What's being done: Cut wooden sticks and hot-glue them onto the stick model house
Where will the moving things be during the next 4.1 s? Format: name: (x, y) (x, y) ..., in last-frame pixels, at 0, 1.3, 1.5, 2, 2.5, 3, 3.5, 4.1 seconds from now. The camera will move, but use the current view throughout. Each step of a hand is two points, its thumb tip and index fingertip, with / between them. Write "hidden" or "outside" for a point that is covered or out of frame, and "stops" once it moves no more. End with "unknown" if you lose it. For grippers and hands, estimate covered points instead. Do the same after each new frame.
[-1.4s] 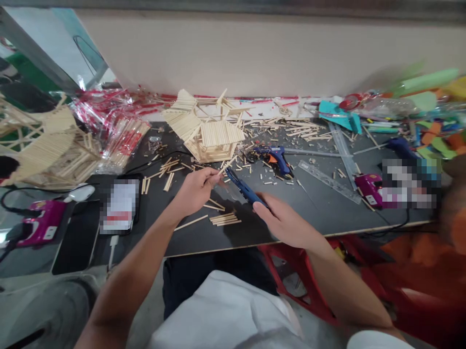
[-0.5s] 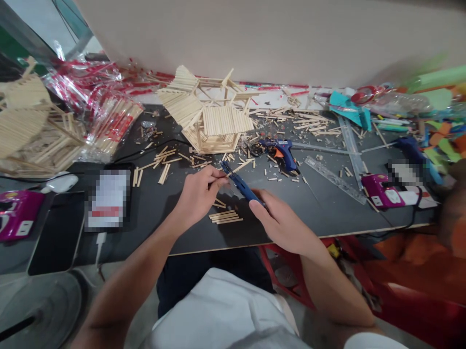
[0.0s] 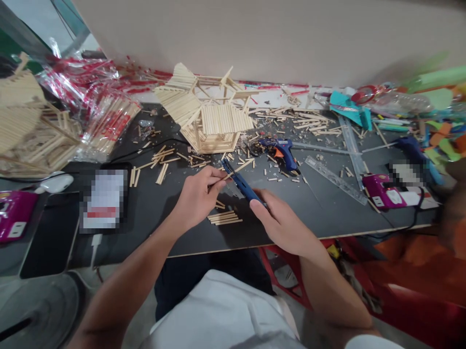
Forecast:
right hand: (251, 199)/(241, 192) (246, 201)/(238, 199) (246, 201)/(238, 199) (245, 201)/(237, 200) (245, 198)/(238, 201) (245, 198)/(236, 200) (242, 195)/(239, 204) (241, 191)/(248, 211)

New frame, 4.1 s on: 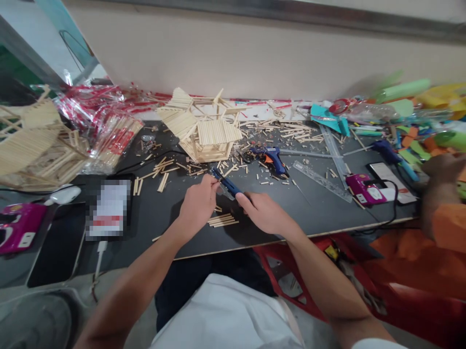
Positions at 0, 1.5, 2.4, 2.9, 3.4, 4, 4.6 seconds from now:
blue-handled cutters: (230, 187) (233, 203) (246, 199) (277, 197) (284, 191) stops
thin wooden stick: (222, 175) (224, 194) (201, 199) (176, 201) (159, 207) stops
left hand: (215, 185)/(215, 186) (216, 203)/(217, 205) (197, 204)/(197, 204) (175, 203)/(175, 203) (192, 205)/(191, 206) (224, 183)/(222, 162) (235, 171)/(240, 145)
right hand: (236, 194)/(244, 212) (240, 210)/(248, 223) (253, 211)/(256, 219) (280, 208)/(292, 191) (237, 165)/(241, 164) (231, 168)/(235, 178) (243, 160)/(242, 171)

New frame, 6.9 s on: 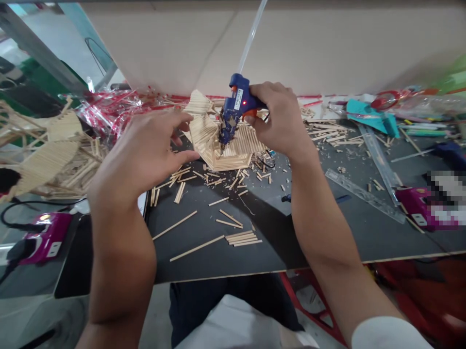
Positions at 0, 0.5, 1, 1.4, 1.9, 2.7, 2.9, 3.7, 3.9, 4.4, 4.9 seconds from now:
blue hot glue gun: (237, 105) (236, 105) (237, 101) (239, 99) (241, 94) (245, 88) (246, 87) (265, 79) (266, 79) (267, 81) (268, 82)
left hand: (199, 149)/(193, 120) (207, 157)/(206, 128) (211, 158)/(212, 133) (214, 159)/(216, 132) (216, 161)/(217, 136) (218, 158)/(217, 132) (220, 156)/(218, 129) (222, 155)/(219, 130) (221, 156)/(219, 130) (220, 155)/(216, 132) (220, 154)/(218, 134)
right hand: (242, 118)/(237, 103) (242, 118)/(237, 103) (240, 115)/(238, 98) (239, 114)/(237, 91) (250, 107)/(241, 91) (248, 104)/(241, 81) (252, 104)/(244, 81) (272, 102)/(263, 77) (269, 101)/(263, 81) (268, 98)/(266, 80) (267, 100)/(268, 84)

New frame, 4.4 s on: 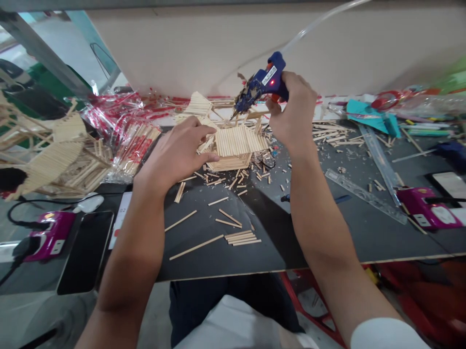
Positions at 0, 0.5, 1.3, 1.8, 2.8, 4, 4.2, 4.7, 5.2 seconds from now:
blue hot glue gun: (265, 82) (267, 83) (268, 83) (268, 82) (307, 93) (305, 157) (304, 160) (323, 173) (323, 173)
thin wooden stick: (180, 221) (180, 221) (180, 221) (180, 221) (180, 221) (182, 223) (181, 226) (180, 229) (167, 236)
left hand: (219, 155)/(215, 133) (219, 154)/(217, 135) (219, 153)/(218, 137) (220, 153)/(218, 139) (214, 155)/(215, 133) (175, 231)/(183, 223) (177, 231)/(177, 228) (176, 233)/(182, 238) (200, 238)/(201, 233)
right hand: (266, 99)/(264, 82) (265, 101)/(266, 85) (265, 102)/(264, 87) (266, 104)/(265, 88) (297, 116)/(302, 102) (287, 148)/(284, 143) (282, 149)/(278, 145) (276, 152)/(269, 151) (272, 155)/(267, 154)

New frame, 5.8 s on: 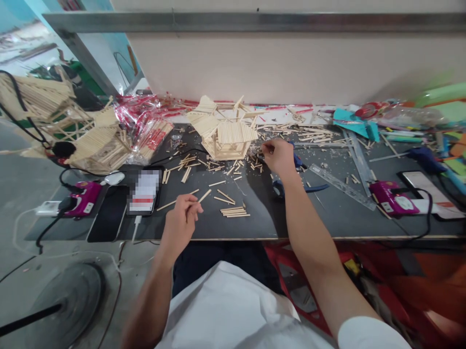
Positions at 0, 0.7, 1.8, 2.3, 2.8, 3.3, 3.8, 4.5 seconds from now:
thin wooden stick: (202, 199) (216, 152) (217, 140) (217, 136) (217, 135) (217, 135) (217, 136) (230, 169)
left hand: (196, 203)/(197, 200) (221, 140)/(220, 149) (221, 145)/(221, 156) (220, 146)/(219, 152) (220, 145)/(217, 151) (222, 145)/(218, 151) (218, 146)/(217, 156) (225, 173)/(222, 177)
right hand: (264, 148)/(260, 148) (232, 119)/(229, 122) (215, 127)/(215, 128) (216, 127)/(215, 128) (219, 126)/(216, 128) (220, 124)/(218, 127) (222, 119)/(219, 124) (235, 166)/(237, 167)

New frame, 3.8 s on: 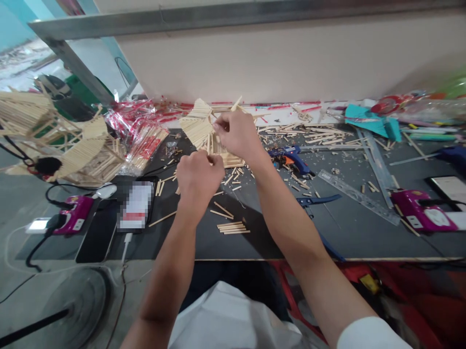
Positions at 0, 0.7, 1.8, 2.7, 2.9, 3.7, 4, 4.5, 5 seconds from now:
blue-handled cutters: (306, 204) (306, 204) (306, 204) (306, 204) (299, 215) (241, 197) (236, 194) stops
thin wooden stick: (209, 146) (227, 180) (227, 181) (226, 181) (226, 177) (228, 175) (232, 180) (236, 180) (239, 179)
left hand: (211, 157)/(211, 167) (221, 185)/(219, 188) (223, 181)/(221, 186) (219, 182)/(221, 183) (219, 181)/(222, 178) (223, 183)/(223, 182) (227, 186)/(226, 185) stops
right hand: (215, 127)/(213, 132) (231, 178)/(234, 178) (232, 175)/(234, 177) (302, 230)/(306, 197) (310, 229)/(309, 206) (249, 205)/(251, 217) (244, 203)/(245, 213) stops

